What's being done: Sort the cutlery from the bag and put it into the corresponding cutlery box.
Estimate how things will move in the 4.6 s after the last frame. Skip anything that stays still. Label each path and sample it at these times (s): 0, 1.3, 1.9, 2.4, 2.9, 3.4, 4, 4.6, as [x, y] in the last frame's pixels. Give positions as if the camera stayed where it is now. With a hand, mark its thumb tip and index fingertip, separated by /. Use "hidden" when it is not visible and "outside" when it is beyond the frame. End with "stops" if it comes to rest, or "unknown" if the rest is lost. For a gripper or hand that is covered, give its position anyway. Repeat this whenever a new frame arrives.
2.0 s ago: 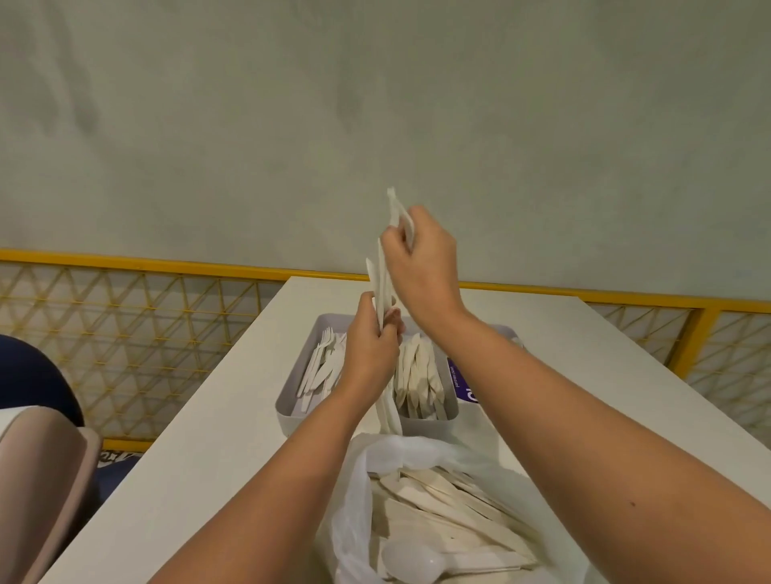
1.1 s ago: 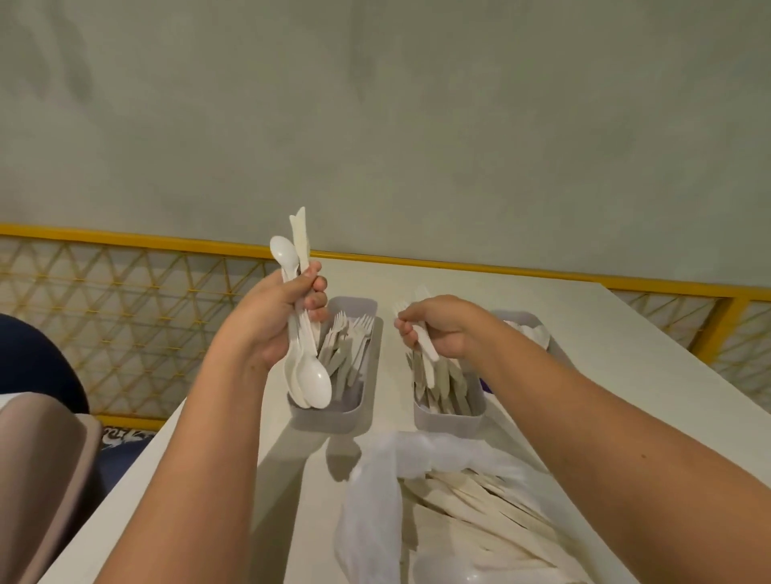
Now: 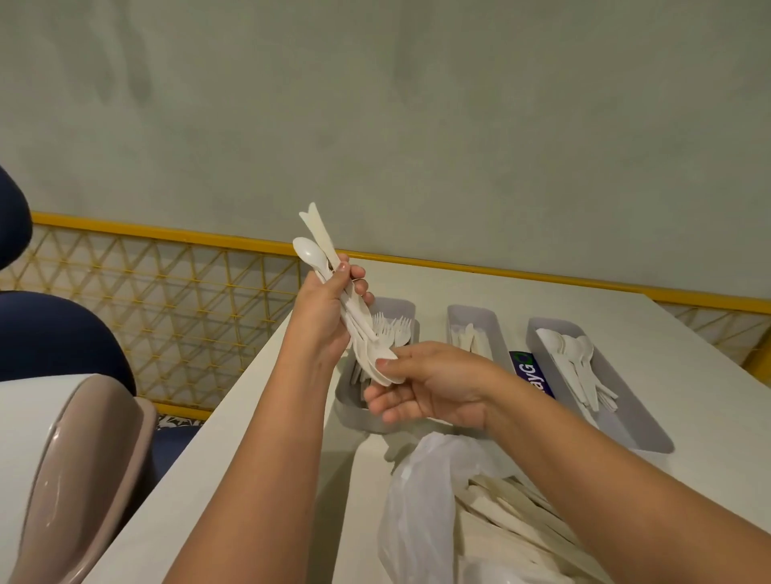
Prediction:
small bunch of white plastic cutlery: [347, 299] [415, 305] [427, 315] [420, 316] [425, 316] [427, 315] [439, 319] [488, 316]
few white plastic spoons: [367, 340] [585, 321] [582, 382] hidden hidden hidden hidden hidden
white plastic spoon: [331, 283] [406, 306] [419, 318] [416, 315] [441, 299] [576, 359] hidden hidden
left hand: [350, 261]/[350, 259] [422, 290]/[434, 285] [437, 302]/[454, 300] [426, 305]/[449, 314] [440, 287]/[456, 312] [433, 314]/[455, 314] [442, 314]/[465, 313] [454, 361]/[464, 348]
right hand: [373, 367]/[362, 377] [600, 283]/[595, 273] [567, 325]/[565, 307] [421, 333]/[422, 338] [447, 307]/[449, 314] [582, 363]/[577, 355] [466, 328]/[464, 343] [486, 330]/[486, 340]

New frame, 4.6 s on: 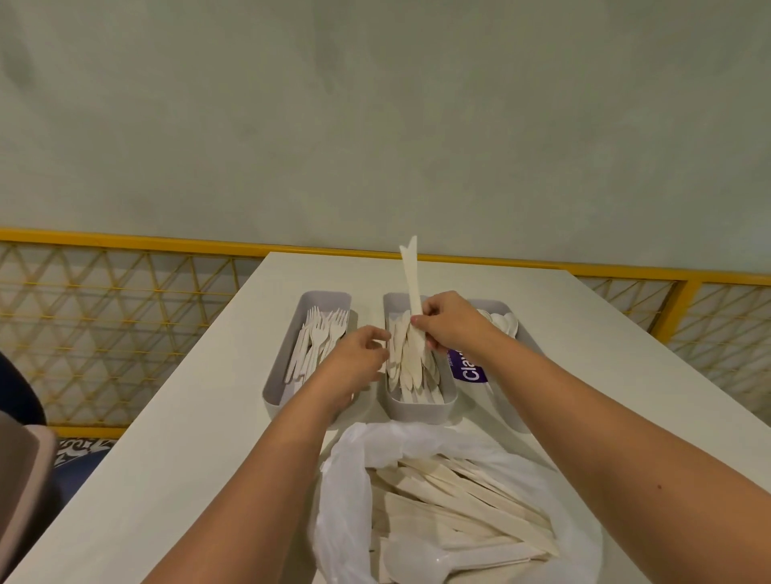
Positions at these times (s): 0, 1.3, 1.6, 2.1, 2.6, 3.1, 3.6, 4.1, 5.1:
white plastic bag: [455, 512] [455, 512] [436, 531] [434, 524] [429, 513] [426, 517] [421, 526] [424, 520] [436, 486]
large bunch of white plastic cutlery: hidden hidden [445, 481] [444, 482] [443, 474] [443, 467] [462, 440] [536, 377] [530, 285]
left hand: [383, 348]/[393, 335] [451, 433]/[449, 429] [369, 423]/[408, 435] [347, 399]/[387, 419] [348, 402]/[384, 384] [348, 412]/[384, 409] [348, 423]/[388, 420] [370, 431]/[414, 440] [470, 238]/[495, 259]
right hand: [412, 315]/[414, 325] [452, 513]/[445, 463] [448, 517]/[430, 433] [450, 516]/[432, 436] [471, 520]/[428, 441] [465, 507]/[456, 487] [457, 478]/[472, 482] [495, 396]/[475, 395] [485, 285]/[473, 281]

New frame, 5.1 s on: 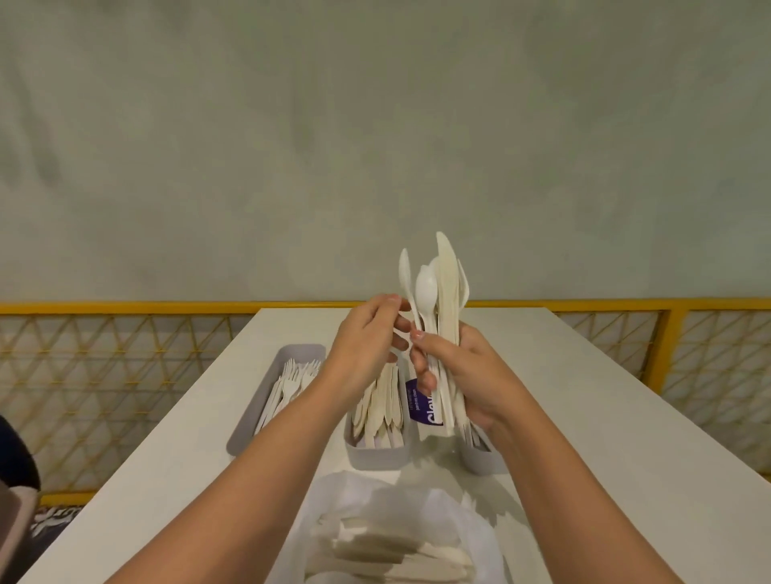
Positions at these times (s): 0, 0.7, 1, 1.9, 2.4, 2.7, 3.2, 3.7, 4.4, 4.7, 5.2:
large bunch of white plastic cutlery: [446, 331] [473, 338] [472, 341] [493, 335] [547, 342] [545, 343] [527, 343] [488, 357] [484, 359] [483, 361] [473, 360]
pair of white plastic spoons: [416, 307] [401, 298] [438, 334] [443, 339] [462, 387] [469, 392] [485, 403] hidden hidden hidden hidden
white plastic fork: hidden hidden hidden hidden [531, 349] [527, 353] [506, 351] [449, 349] [279, 387] hidden hidden
few cream plastic knives: hidden hidden hidden hidden hidden hidden hidden hidden [490, 342] [489, 344] [473, 340]
left hand: [394, 293]/[417, 310] [400, 284]/[410, 288] [471, 301]/[461, 312] [428, 306]/[434, 312] [462, 367]/[466, 357] unknown
right hand: [407, 333]/[396, 331] [435, 329]/[436, 333] [436, 350]/[433, 347] [470, 334]/[468, 333] [513, 338]/[512, 344] [507, 341]/[507, 348] [490, 341]/[485, 350] [453, 354]/[445, 366] [446, 356]/[443, 361] [444, 355]/[441, 361] [436, 362]/[442, 366]

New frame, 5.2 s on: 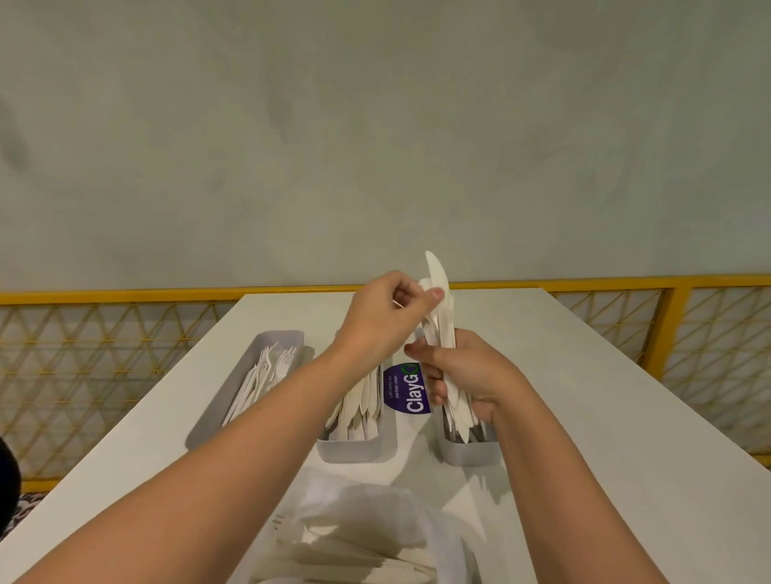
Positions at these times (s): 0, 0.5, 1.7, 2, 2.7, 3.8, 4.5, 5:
large bunch of white plastic cutlery: [446, 347] [447, 347] [459, 334] [457, 334] [461, 344] stops
few cream plastic knives: [445, 325] [437, 326] [419, 321] [414, 323] [428, 331] [385, 336] [354, 388] [363, 401]
white plastic spoon: hidden hidden [459, 313] [455, 313] [454, 326] stops
left hand: [440, 285]/[427, 294] [444, 303]/[427, 311] [413, 298]/[419, 300] [393, 293]/[398, 296] [428, 315]/[419, 324] [383, 311]/[391, 321] [362, 357]/[350, 350] [455, 298]/[441, 323]
right hand: [406, 350]/[411, 354] [399, 354]/[407, 340] [423, 315]/[415, 317] [420, 320]/[413, 320] [419, 335]/[415, 337] [422, 334]/[415, 340] [421, 327]/[411, 334] [427, 341]/[429, 346]

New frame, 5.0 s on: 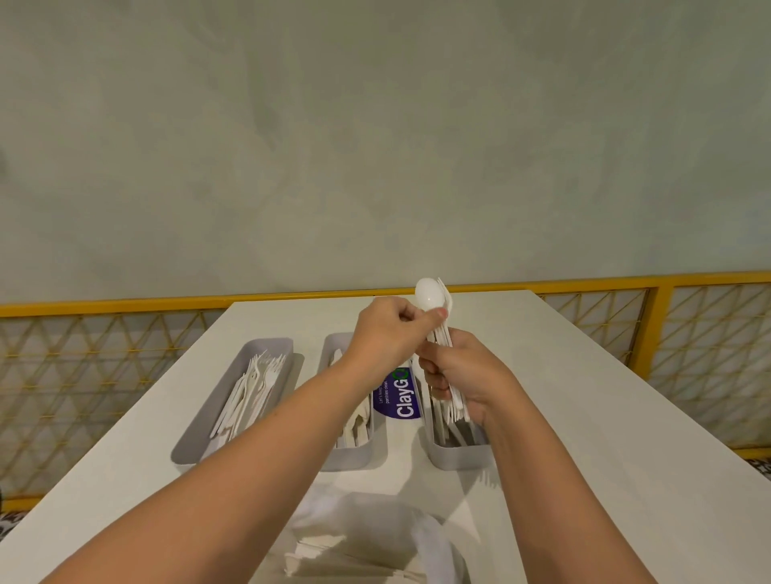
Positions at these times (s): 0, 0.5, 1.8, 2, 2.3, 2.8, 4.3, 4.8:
large bunch of white plastic cutlery: [442, 347] [443, 348] [482, 337] [479, 339] [472, 343] [470, 343] [434, 344] [431, 335]
white plastic spoon: [438, 331] [433, 329] [436, 384] [443, 400] [443, 400] [443, 400] hidden hidden
left hand: [441, 303]/[428, 328] [434, 313]/[424, 330] [431, 362]/[424, 354] [422, 312]/[438, 289] [438, 325]/[454, 312] [445, 330]/[442, 323] [425, 348]/[438, 346] [432, 341]/[455, 344]
right hand: [414, 346]/[416, 351] [411, 338]/[403, 341] [459, 315]/[439, 324] [455, 318]/[435, 331] [447, 323]/[432, 342] [440, 330]/[433, 350] [430, 339]/[412, 346] [432, 328]/[414, 338]

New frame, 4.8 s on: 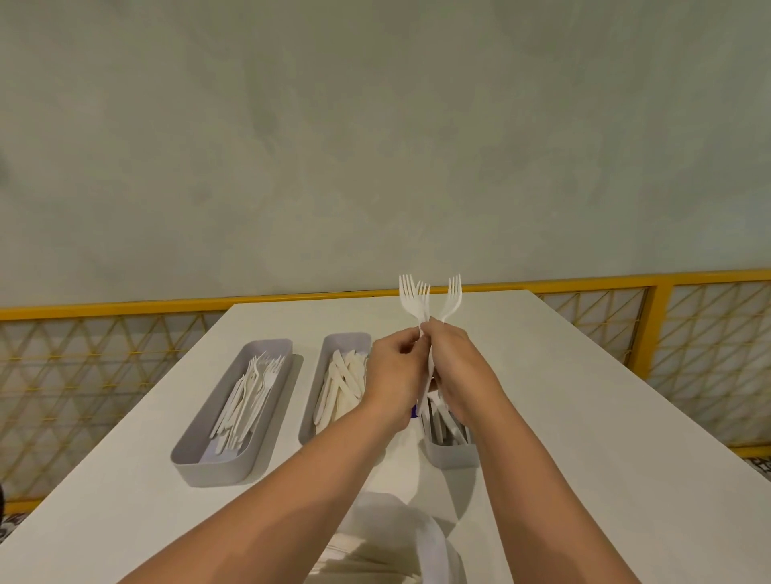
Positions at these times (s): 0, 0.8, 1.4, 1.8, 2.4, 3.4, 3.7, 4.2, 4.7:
white plastic bag: [385, 548] [385, 548] [385, 548] [385, 548] [385, 548] outside outside outside outside
large bunch of white plastic cutlery: [426, 335] [406, 349] [240, 381] [251, 398] hidden hidden hidden hidden hidden
bunch of plastic spoons, knives and fork: hidden hidden hidden hidden outside [323, 578] [329, 563] [328, 546] [326, 499]
left hand: [427, 341]/[450, 344] [418, 345]/[427, 360] [227, 386]/[215, 344] [239, 387]/[238, 373] [297, 523]/[296, 509] [227, 483]/[291, 430] [228, 482]/[292, 433] [216, 479]/[283, 434] [204, 481]/[271, 466]
right hand: [428, 328]/[410, 338] [416, 312]/[391, 351] [389, 329]/[376, 351] [370, 351]/[365, 362] [302, 579]/[306, 540] outside/[334, 574] outside/[324, 580] [317, 583]/[305, 562] [349, 539]/[339, 532]

